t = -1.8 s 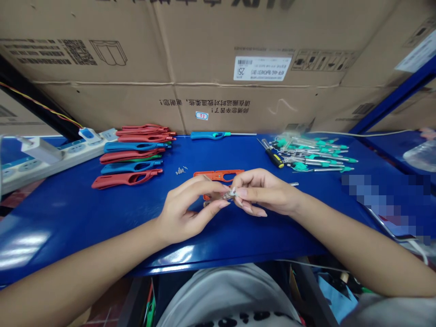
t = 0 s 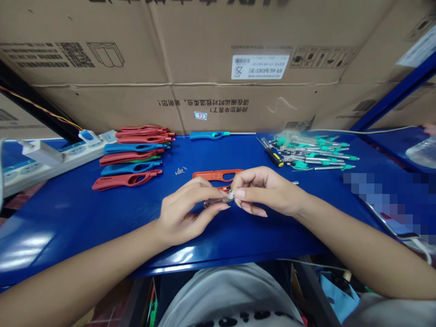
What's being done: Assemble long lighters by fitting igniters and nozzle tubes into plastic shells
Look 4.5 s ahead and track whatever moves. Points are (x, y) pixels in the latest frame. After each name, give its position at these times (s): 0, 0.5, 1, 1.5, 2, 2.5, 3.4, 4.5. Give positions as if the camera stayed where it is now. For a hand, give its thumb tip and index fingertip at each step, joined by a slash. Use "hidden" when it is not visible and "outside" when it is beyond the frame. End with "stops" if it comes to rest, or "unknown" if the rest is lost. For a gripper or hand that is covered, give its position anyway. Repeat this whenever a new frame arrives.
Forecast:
clear lighter gas insert with white lever: (227, 198) (226, 196) (227, 197) (226, 186) (224, 184) (225, 185) (222, 191) (221, 190)
left hand: (227, 206)/(231, 199) (226, 206)/(227, 196) (227, 207)/(229, 199) (225, 194)/(223, 182) (222, 189)/(225, 180) (223, 189)/(230, 183) (223, 185)/(229, 197) (226, 185)/(230, 195)
right hand: (233, 195)/(237, 204) (233, 195)/(234, 205) (234, 194)/(237, 203) (231, 185)/(237, 195) (234, 177)/(233, 178) (234, 187)/(227, 178) (230, 198)/(225, 189) (232, 197)/(223, 192)

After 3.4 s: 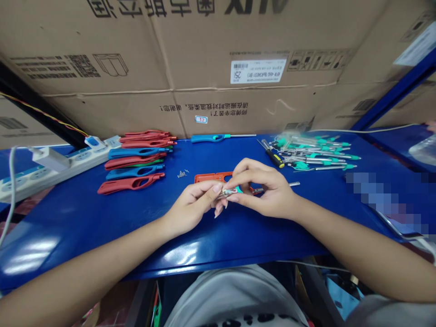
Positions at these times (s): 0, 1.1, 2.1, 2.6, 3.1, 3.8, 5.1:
left hand: (224, 187)/(230, 199) (227, 187)/(231, 196) (221, 189)/(225, 192) stops
right hand: (231, 200)/(226, 191) (233, 198)/(224, 193) (233, 197)/(236, 195) (232, 189)/(231, 190) stops

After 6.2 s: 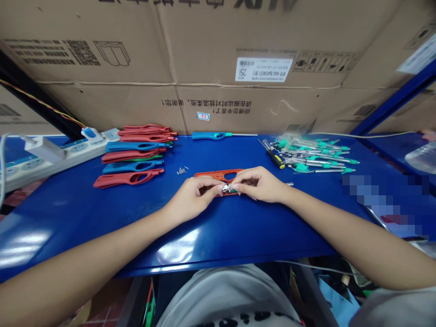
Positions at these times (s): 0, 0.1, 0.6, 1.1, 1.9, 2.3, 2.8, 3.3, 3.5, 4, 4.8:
left hand: (224, 187)/(229, 190) (224, 187)/(229, 190) (225, 187)/(230, 188) (224, 187)/(229, 189) (226, 188)/(232, 190) (222, 185)/(221, 185) (218, 190)/(218, 192) stops
right hand: (232, 188)/(231, 191) (232, 187)/(232, 190) (230, 185)/(232, 187) (230, 186)/(233, 190) (230, 186)/(235, 190) (231, 179)/(231, 184) (232, 178)/(230, 181) (232, 178)/(230, 181) (232, 177)/(230, 181) (233, 179)/(230, 181) (237, 198)/(222, 196)

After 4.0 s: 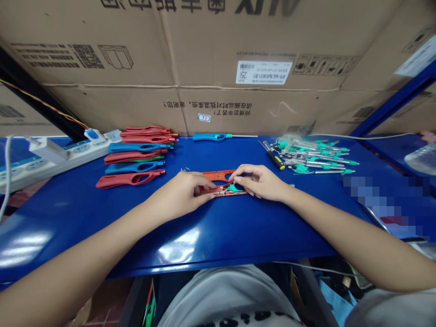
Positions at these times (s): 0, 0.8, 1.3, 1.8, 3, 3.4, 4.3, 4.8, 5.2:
left hand: (214, 195)/(218, 193) (217, 193)/(218, 194) (221, 193)/(219, 195) (220, 193)/(217, 196) (223, 194)/(218, 196) (222, 194)/(218, 197) (222, 194)/(220, 196) (219, 194)/(222, 186) (219, 197)/(230, 196)
right hand: (234, 179)/(231, 182) (237, 198)/(222, 196) (235, 200)/(220, 199) (233, 205)/(223, 201) (231, 197)/(228, 194) (228, 196)/(227, 193) (231, 196)/(228, 192) (245, 190)/(242, 188) (243, 190)/(241, 191)

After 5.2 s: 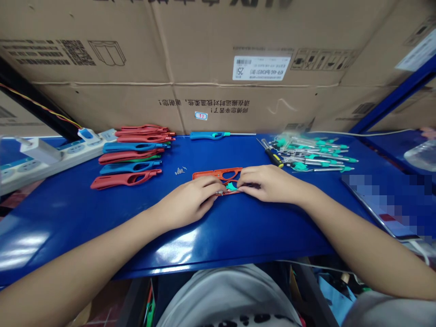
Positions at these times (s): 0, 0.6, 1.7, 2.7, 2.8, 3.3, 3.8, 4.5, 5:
orange lighter shell cover half: (218, 174) (223, 172) (223, 192) stops
left hand: (216, 197)/(227, 196) (215, 187)/(225, 176) (216, 201)/(222, 196) (214, 200)/(218, 195) (214, 200)/(217, 195) stops
right hand: (241, 189)/(239, 190) (241, 175)/(240, 174) (241, 197)/(233, 189) (238, 200)/(233, 188) (238, 200)/(233, 188) (237, 198)/(233, 187) stops

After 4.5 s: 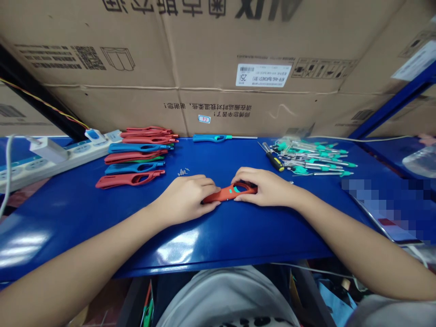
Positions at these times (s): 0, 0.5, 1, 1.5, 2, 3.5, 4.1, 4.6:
orange lighter shell cover half: (225, 193) (225, 193) (225, 189) (224, 180) (223, 188) (218, 179) (223, 189) (223, 193)
orange lighter shell base half: (225, 198) (225, 197) (225, 193) (224, 183) (223, 191) (218, 182) (223, 192) (223, 196)
metal nozzle tube with green collar: (290, 182) (290, 182) hidden hidden hidden (252, 172) (243, 186) (242, 191)
left hand: (217, 201)/(216, 197) (216, 201)/(216, 197) (219, 196)/(220, 191) (215, 185)/(216, 182) (222, 199)/(221, 186) (215, 186)/(216, 181) (220, 195)/(221, 191) (221, 199)/(219, 199)
right hand: (236, 200)/(232, 187) (236, 200)/(232, 189) (237, 195)/(232, 189) (237, 186)/(240, 184) (239, 189)/(237, 186) (246, 180)/(242, 167) (238, 190)/(240, 188) (238, 195)/(242, 195)

